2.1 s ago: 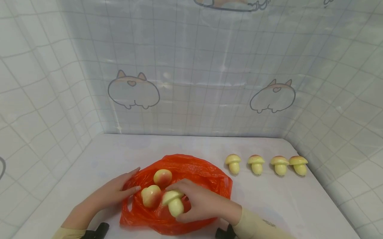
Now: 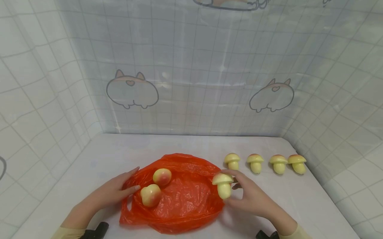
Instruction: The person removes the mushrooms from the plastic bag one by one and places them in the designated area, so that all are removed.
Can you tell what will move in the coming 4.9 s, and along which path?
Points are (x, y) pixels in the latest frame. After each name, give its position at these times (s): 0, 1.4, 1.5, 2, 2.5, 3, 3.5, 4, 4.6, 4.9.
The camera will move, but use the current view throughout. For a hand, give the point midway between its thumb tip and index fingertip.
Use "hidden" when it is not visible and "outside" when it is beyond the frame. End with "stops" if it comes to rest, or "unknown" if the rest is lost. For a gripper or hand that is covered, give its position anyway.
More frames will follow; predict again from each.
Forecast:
yellow toy mushroom with reddish cap: (223, 185) (248, 184) (248, 185) (248, 188) (249, 189) (250, 191) stops
right hand: (218, 187) (244, 188) (244, 188) (245, 192) (246, 193) (246, 196) (246, 195) (246, 194) (246, 193) (250, 186)

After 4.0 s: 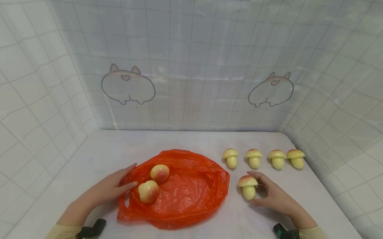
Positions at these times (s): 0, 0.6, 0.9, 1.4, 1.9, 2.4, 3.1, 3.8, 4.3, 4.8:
right hand: (245, 189) (245, 188) (248, 182) (242, 165) (215, 164) (189, 170) (159, 177) (145, 183) (137, 192) (134, 197)

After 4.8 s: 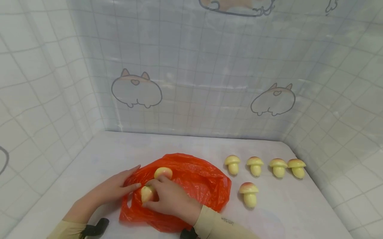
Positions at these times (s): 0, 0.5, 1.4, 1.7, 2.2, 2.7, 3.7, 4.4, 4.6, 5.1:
yellow toy mushroom with reddish cap: (150, 194) (166, 197) (178, 197) (178, 196) (178, 197) (181, 192) (209, 178) (240, 172) (248, 173) (262, 176)
right hand: (137, 199) (156, 203) (165, 197) (166, 199) (166, 201) (172, 196) (203, 181) (234, 175) (242, 175) (257, 176)

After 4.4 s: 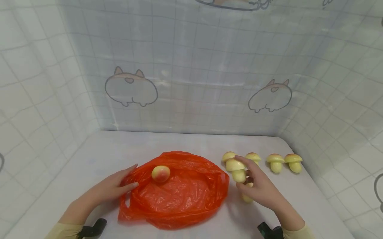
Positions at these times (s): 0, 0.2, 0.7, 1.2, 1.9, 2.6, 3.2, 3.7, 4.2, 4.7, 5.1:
yellow toy mushroom with reddish cap: (237, 169) (245, 170) (258, 172) (268, 174) (274, 177) (274, 179) (274, 184) stops
right hand: (231, 173) (239, 173) (254, 174) (264, 175) (269, 178) (268, 180) (268, 184) stops

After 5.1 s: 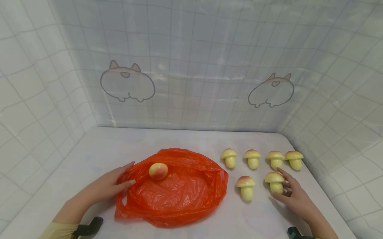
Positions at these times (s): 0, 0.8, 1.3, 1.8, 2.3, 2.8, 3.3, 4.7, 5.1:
right hand: (271, 182) (284, 175) (268, 165) (240, 161) (210, 162) (182, 164) (161, 168) (150, 177) (150, 183)

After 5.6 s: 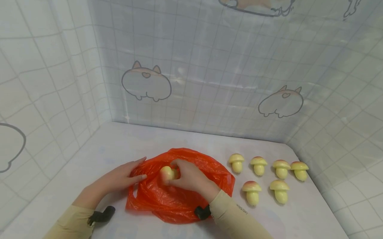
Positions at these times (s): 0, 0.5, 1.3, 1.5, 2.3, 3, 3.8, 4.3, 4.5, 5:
yellow toy mushroom with reddish cap: (169, 175) (167, 177) (168, 178) (173, 173) (221, 162) (265, 165) (291, 171) (307, 178) (310, 183) (306, 192)
right hand: (161, 177) (158, 180) (159, 182) (164, 176) (215, 165) (259, 166) (288, 170) (306, 177) (307, 182) (304, 191)

